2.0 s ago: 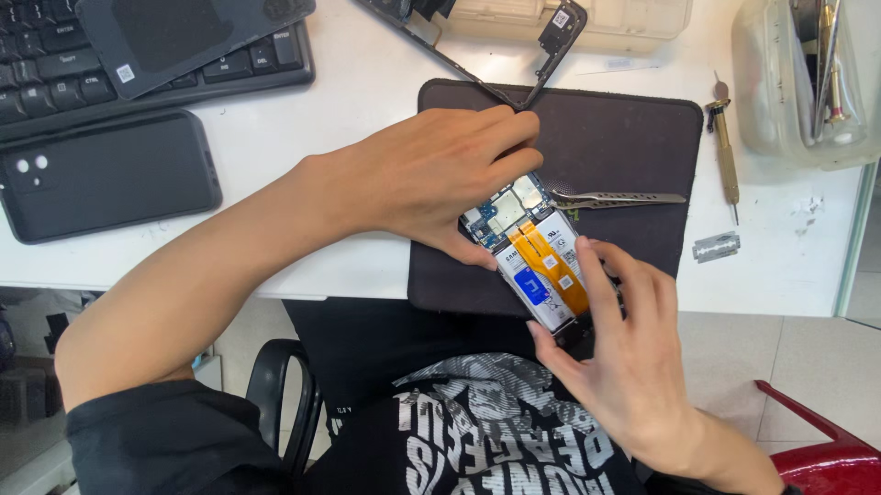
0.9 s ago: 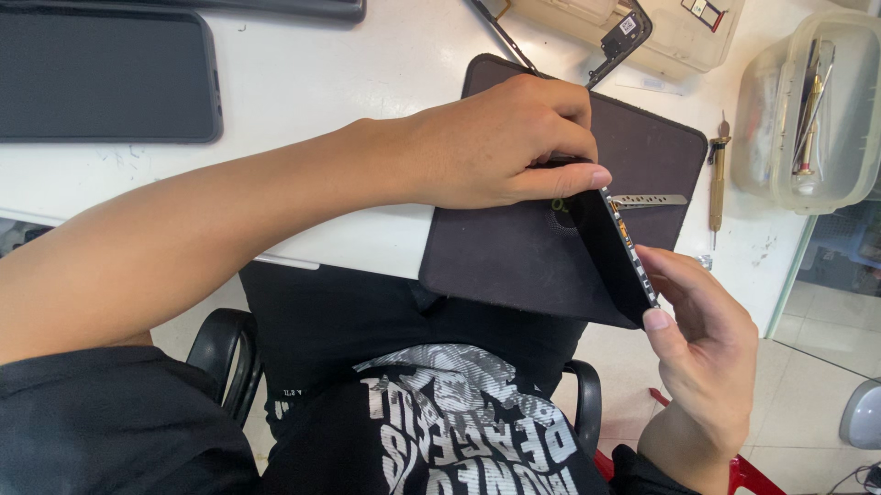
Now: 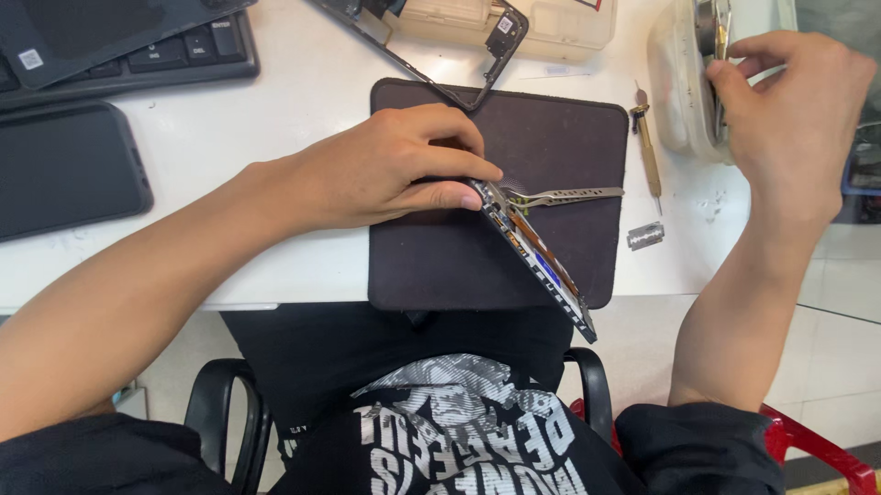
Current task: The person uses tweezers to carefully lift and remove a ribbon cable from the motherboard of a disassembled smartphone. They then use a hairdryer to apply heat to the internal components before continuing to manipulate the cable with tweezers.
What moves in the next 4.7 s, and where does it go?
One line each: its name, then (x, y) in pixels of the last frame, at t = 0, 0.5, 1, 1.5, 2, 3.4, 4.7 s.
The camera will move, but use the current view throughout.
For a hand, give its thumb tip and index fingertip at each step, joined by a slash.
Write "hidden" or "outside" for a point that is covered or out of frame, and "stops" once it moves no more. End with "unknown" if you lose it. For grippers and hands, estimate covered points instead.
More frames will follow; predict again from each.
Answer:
disassembled smartphone: (533, 258) (513, 281) (513, 262) (515, 236) (511, 221) (500, 267) (486, 284)
curved perforated metal tweezers: hidden hidden (721, 190) (602, 214) (576, 177) (564, 229) (551, 246)
left hand: (475, 209)/(496, 176) (443, 250)/(480, 202) (442, 233)/(483, 198) (434, 228)/(482, 169) (434, 206)/(476, 157) (430, 253)/(467, 208) (413, 261)/(451, 217)
right hand: (735, 86)/(741, 66) (714, 106)/(724, 94) (692, 166)/(695, 139) (599, 216)/(602, 194) (578, 186)/(570, 159) (566, 240)/(555, 214) (554, 262)/(540, 241)

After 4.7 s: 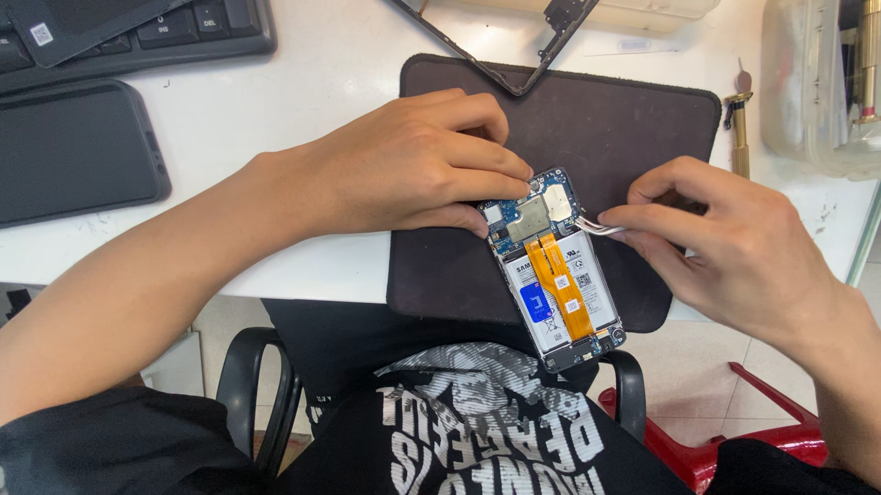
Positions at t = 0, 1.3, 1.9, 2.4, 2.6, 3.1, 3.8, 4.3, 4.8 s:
disassembled smartphone: (553, 269) (542, 283) (531, 285) (529, 284) (529, 282) (528, 277) (530, 275) (533, 276) (539, 279)
curved perforated metal tweezers: (626, 231) (618, 235) (620, 227) (631, 216) (652, 207) (724, 215) (565, 291) (560, 280) (551, 275)
left hand: (477, 237)/(523, 194) (506, 229)/(581, 213) (467, 242)/(573, 219) (457, 245)/(556, 204) (462, 236)/(581, 192) (470, 245)/(561, 236) (484, 233)/(554, 236) (482, 238)/(557, 242) (504, 248)/(561, 250)
right hand: (628, 248)/(615, 224) (608, 246)/(607, 221) (590, 249)/(607, 213) (604, 261)/(604, 212) (622, 250)/(625, 195) (683, 224)/(690, 197) (559, 299)/(546, 265) (556, 287)/(545, 262) (556, 292)/(553, 264)

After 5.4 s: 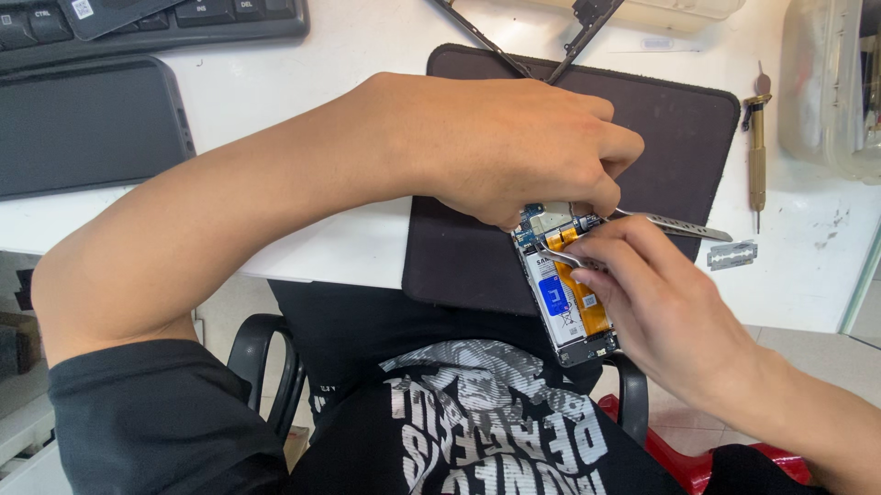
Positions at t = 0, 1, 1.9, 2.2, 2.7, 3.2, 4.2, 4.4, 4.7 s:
disassembled smartphone: (567, 264) (573, 249) (567, 266) (563, 272) (563, 274) (559, 268) (507, 325) (493, 334) (469, 347)
curved perforated metal tweezers: (665, 223) (665, 223) (665, 223) (665, 223) (665, 223) (665, 223) (597, 234) (585, 246) (620, 238)
curved perforated metal tweezers: (581, 261) (591, 245) (574, 262) (603, 272) (593, 272) (580, 271) (536, 333) (519, 345) (497, 364)
left hand: (514, 211)/(583, 215) (518, 200)/(587, 174) (495, 238)/(592, 190) (481, 246)/(599, 183) (482, 334)/(485, 296) (520, 350)/(529, 316) (496, 341)/(508, 299) (484, 344)/(500, 303) (464, 359)/(475, 314)
right hand: (578, 284)/(578, 256) (587, 267)/(586, 247) (573, 288)/(575, 252) (610, 344)/(684, 264) (561, 338)/(642, 252) (538, 322)/(620, 235) (543, 417)/(582, 318) (566, 300)/(567, 259) (604, 301)/(602, 275)

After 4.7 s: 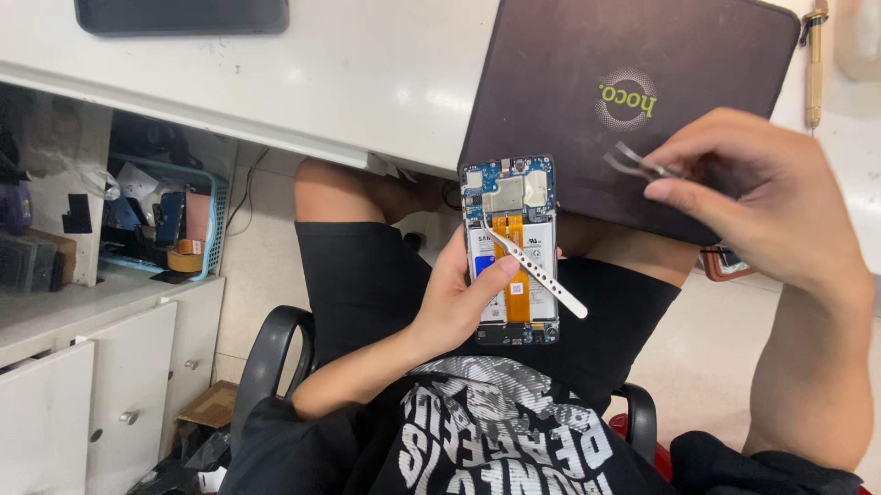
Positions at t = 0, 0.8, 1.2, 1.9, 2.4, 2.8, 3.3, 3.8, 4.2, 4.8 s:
disassembled smartphone: (512, 252) (419, 329) (418, 304) (417, 294) (433, 338) (453, 340) (452, 333) (454, 333) (453, 333) (453, 346)
curved perforated metal tweezers: (668, 170) (677, 190) stops
curved perforated metal tweezers: (537, 272) (438, 347) (439, 319) (437, 312) (450, 358) (466, 362) (470, 355) (474, 349) (471, 347) (468, 365)
white and purple hairdryer: hidden hidden hidden (530, 185) (639, 304) (565, 282) (587, 268) (605, 263) (618, 266) (625, 269)
left hand: (507, 260)/(520, 223) (360, 305)/(438, 287) (353, 284)/(437, 263) (363, 266)/(436, 258) (441, 337)/(440, 309) (461, 332)/(462, 306) (455, 324)/(459, 300) (454, 324)/(459, 297) (450, 338)/(429, 275) (450, 364)/(425, 276)
right hand: (656, 196)/(657, 166) (484, 225)/(480, 212) (485, 142)/(498, 139) (510, 182)/(526, 164) (654, 375)/(706, 352) (646, 340)/(661, 341) (657, 325)/(688, 341) (662, 318)/(699, 333) (664, 320)/(705, 325) (668, 326)/(712, 334)

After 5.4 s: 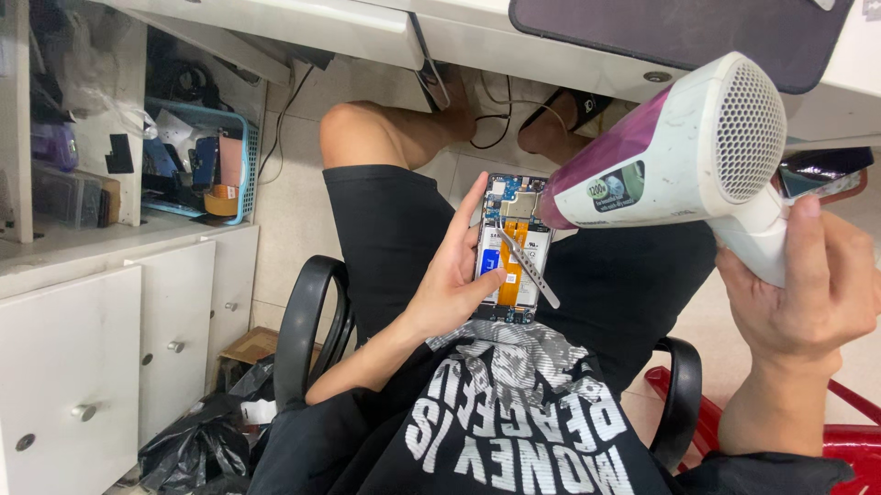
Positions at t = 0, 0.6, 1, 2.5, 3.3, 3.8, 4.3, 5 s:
white and purple hairdryer: (681, 159) (689, 160) (680, 151) (699, 154) (700, 152) (691, 170) (687, 159) (678, 181)
left hand: (503, 276)/(482, 177) (496, 266)/(478, 172) (500, 258)/(480, 173) (498, 252)/(493, 204) (501, 253)/(495, 204) (499, 247)/(494, 201) stops
right hand: (737, 225)/(795, 192) (744, 224)/(800, 202) (746, 225)/(800, 191) (756, 212)/(825, 195) (757, 209)/(829, 196) (758, 221)/(821, 201) (758, 213)/(821, 187) (755, 227)/(812, 208)

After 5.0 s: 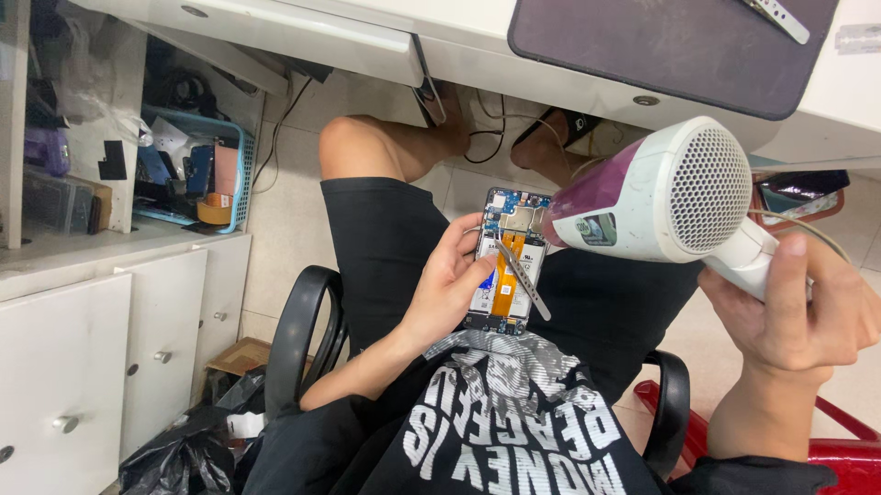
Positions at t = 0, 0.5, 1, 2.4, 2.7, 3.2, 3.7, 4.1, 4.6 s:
disassembled smartphone: (508, 261) (508, 262) (507, 263) outside outside outside outside stops
curved perforated metal tweezers: (524, 281) (524, 282) (524, 282) outside outside outside outside outside outside
white and purple hairdryer: (663, 202) (683, 191) (677, 185) hidden hidden hidden hidden hidden hidden
left hand: (491, 259)/(495, 219) (492, 259)/(497, 220) (487, 260)/(491, 219) outside (584, 19)/outside (560, 37)/outside outside outside outside
right hand: (735, 247)/(786, 231) (750, 240)/(806, 225) (740, 240)/(799, 204) (529, 63)/(538, 56) (526, 235)/(516, 223) outside (598, 2)/outside outside outside

